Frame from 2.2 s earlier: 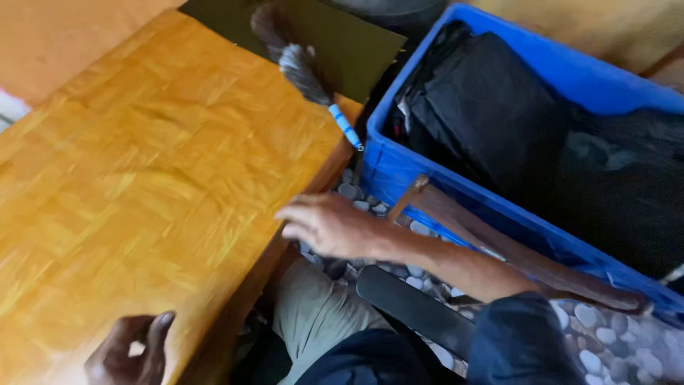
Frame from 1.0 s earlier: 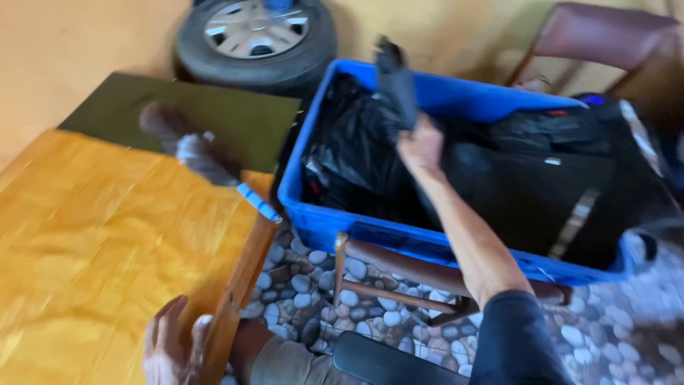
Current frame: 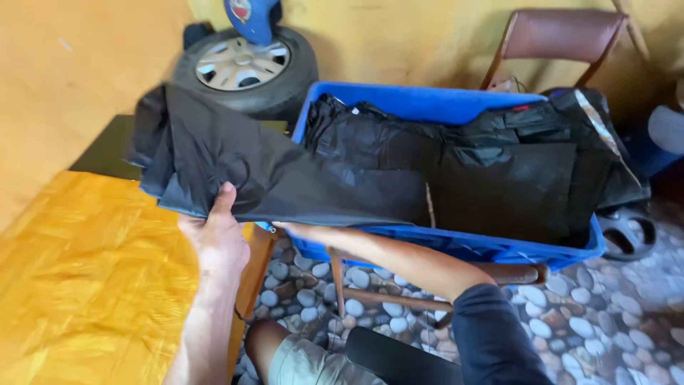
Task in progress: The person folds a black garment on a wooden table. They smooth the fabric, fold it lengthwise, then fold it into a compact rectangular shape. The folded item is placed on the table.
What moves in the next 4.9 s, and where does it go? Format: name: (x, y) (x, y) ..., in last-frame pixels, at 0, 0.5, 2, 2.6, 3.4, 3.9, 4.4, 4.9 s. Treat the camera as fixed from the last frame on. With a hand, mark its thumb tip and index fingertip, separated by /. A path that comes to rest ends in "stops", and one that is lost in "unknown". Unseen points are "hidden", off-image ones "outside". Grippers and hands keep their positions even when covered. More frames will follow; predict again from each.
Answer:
black rain trousers with reflective stripe: (267, 171) (100, 278) outside outside outside outside outside outside
left hand: (227, 185)/(206, 177) outside/(26, 379) outside outside outside outside outside outside
right hand: (271, 213)/(272, 200) (341, 147)/(329, 135) (110, 372)/(99, 337) (112, 370)/(103, 334) (120, 358)/(105, 333) (117, 365)/(106, 336) (110, 376)/(101, 342) (107, 377)/(92, 344)

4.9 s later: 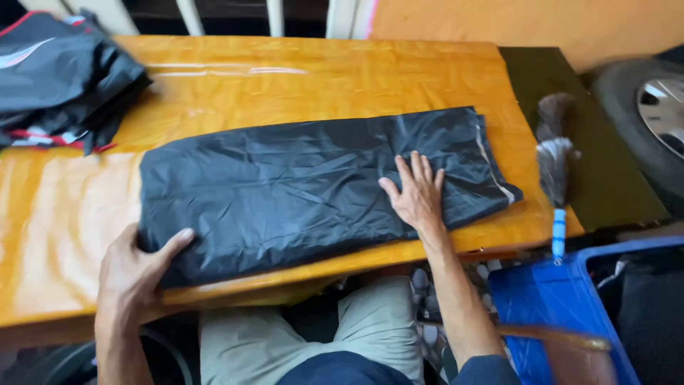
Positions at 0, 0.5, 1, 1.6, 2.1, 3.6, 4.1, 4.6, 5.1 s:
black rain trousers with reflective stripe: (321, 192) (327, 188) (332, 196) (343, 218) (330, 111) (331, 174) (308, 170) (306, 165) (323, 179)
feather duster with blue handle: (554, 166) (554, 166) (554, 166) (554, 166) (554, 166) (210, 162) (482, 153) (493, 153) (528, 152)
left hand: (188, 230)/(162, 228) (187, 223)/(166, 218) (196, 169)/(156, 120) (234, 182)/(236, 169) (192, 133)/(192, 132) (258, 209)/(214, 175) (263, 212)/(209, 173) (268, 208)/(212, 169) (259, 214)/(213, 180)
right hand: (382, 181)/(398, 157) (389, 188)/(402, 160) (426, 185)/(433, 143) (408, 166)/(398, 147) (467, 109)/(459, 118) (302, 227)/(280, 200) (472, 227)/(470, 198) (522, 231)/(515, 200) (512, 207)/(521, 191)

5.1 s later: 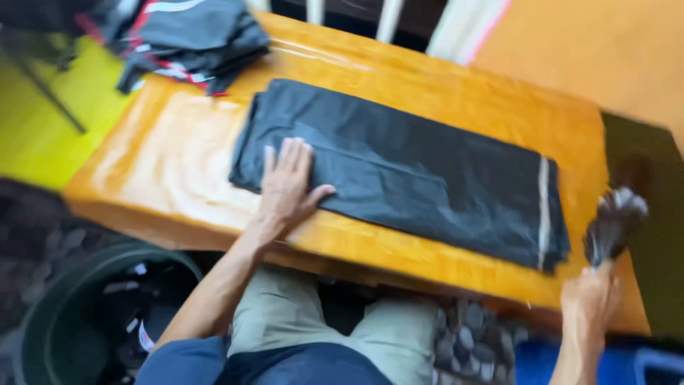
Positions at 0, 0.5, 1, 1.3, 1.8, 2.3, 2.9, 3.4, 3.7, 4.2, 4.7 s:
black rain trousers with reflective stripe: (401, 176) (403, 172) (398, 161) (396, 164) (401, 163) (407, 164) (414, 142) (417, 142) (409, 141) (425, 145) (430, 149)
feather duster with blue handle: (618, 219) (336, 114) (361, 154) (582, 189) (618, 213) (602, 201) (615, 217) (498, 196) outside (438, 182) (299, 226)
left hand: (334, 188)/(306, 146) (333, 203)/(306, 169) (338, 203)/(312, 167) (340, 205)/(314, 165) (383, 244)/(404, 210) (403, 166)/(407, 168) (423, 61)/(457, 52) (429, 49)/(464, 42) (431, 44)/(472, 21) (432, 48)/(499, 25) (436, 48)/(459, 50)
right hand: (580, 271)/(595, 257) (374, 173)/(364, 156) (427, 224)/(414, 201) (581, 261)/(587, 237) (580, 257)/(588, 248) (581, 261)/(611, 261) (538, 329)/(555, 309) (532, 283)/(529, 248) (655, 362)/outside (432, 266)/(431, 235) (348, 256)/(336, 230)

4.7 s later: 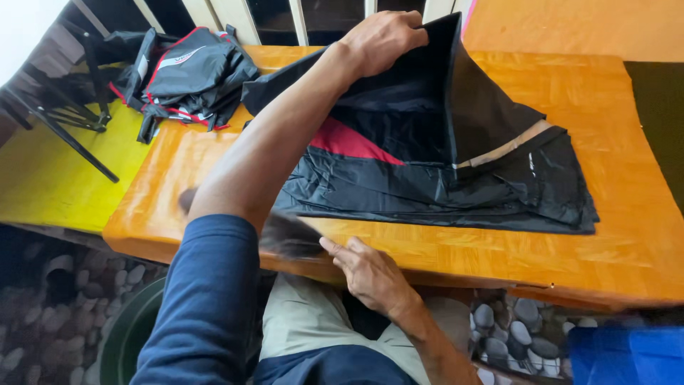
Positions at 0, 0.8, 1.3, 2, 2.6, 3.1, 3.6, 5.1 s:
black rain trousers with reflective stripe: (411, 144) (393, 152) (390, 159) (392, 156) (398, 152) (425, 141) (404, 139) (399, 148)
feather duster with blue handle: (280, 235) (673, 209) (666, 213) (666, 213) (673, 212) (394, 193) (585, 211) (386, 182)
left hand: (397, 48)/(418, 44) (406, 170)/(412, 167) (341, 197)/(349, 187) (349, 163)/(374, 147) (367, 97)/(380, 88) (375, 65)/(390, 61) (356, 77)/(368, 64) (358, 101)/(376, 81)
right hand: (339, 260)/(325, 236) (613, 255)/(651, 242) (550, 208)/(540, 198) (546, 221)/(545, 190) (656, 281)/outside (462, 281)/(460, 254) (578, 301)/(574, 287) (428, 254)/(426, 231)

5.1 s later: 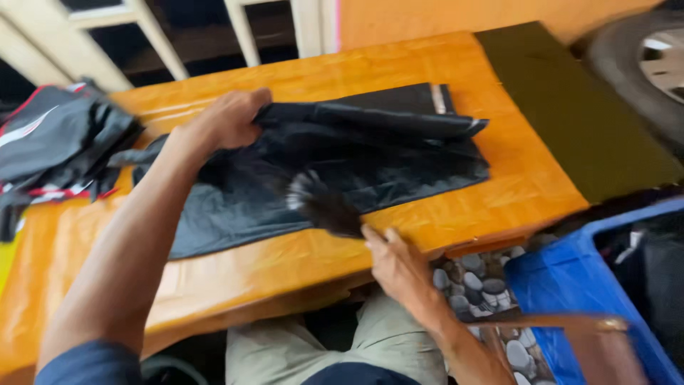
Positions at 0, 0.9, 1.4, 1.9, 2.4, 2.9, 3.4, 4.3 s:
black rain trousers with reflective stripe: (315, 160) (301, 167) (318, 168) (303, 183) (296, 180) (299, 177) (302, 177) (306, 179)
feather duster with blue handle: (312, 198) (522, 139) stops
left hand: (259, 127)/(271, 102) (174, 232)/(129, 226) (185, 231)/(137, 227) (129, 276)/(104, 266) (144, 267)/(142, 252) (154, 266)/(141, 242) (147, 257)/(130, 248) (161, 268)/(126, 258)
right hand: (373, 251)/(365, 231) (424, 172)/(452, 144) (448, 152)/(490, 155) (446, 157)/(466, 144) (393, 169)/(401, 153) stops

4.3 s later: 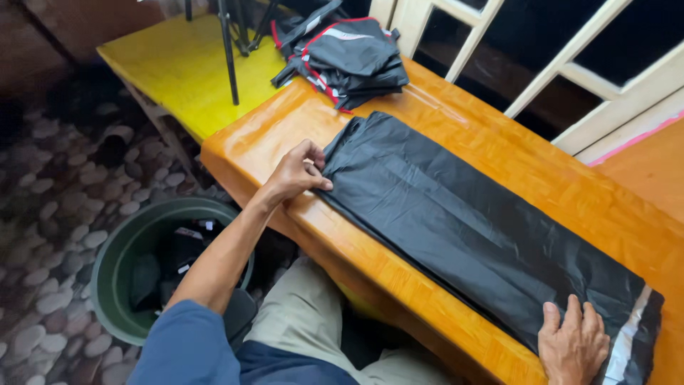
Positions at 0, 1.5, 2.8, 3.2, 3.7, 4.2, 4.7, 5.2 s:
black rain trousers with reflective stripe: (481, 235) (484, 234) (476, 233) (474, 236) (468, 223) (464, 226) (456, 218) (462, 222)
left hand: (331, 187)/(321, 160) (339, 153)/(346, 143) (322, 186)/(320, 168) (329, 184)/(328, 166) (326, 180)/(327, 162) (336, 166)/(331, 162) (448, 233)/(456, 201) (451, 245)/(451, 201)
right hand: (550, 302)/(573, 297) (550, 302)/(575, 297) (548, 310)/(578, 299) (534, 297)/(565, 287) (413, 256)/(444, 228) (413, 255)/(442, 227) (421, 261)/(455, 233) (456, 254)/(486, 227)

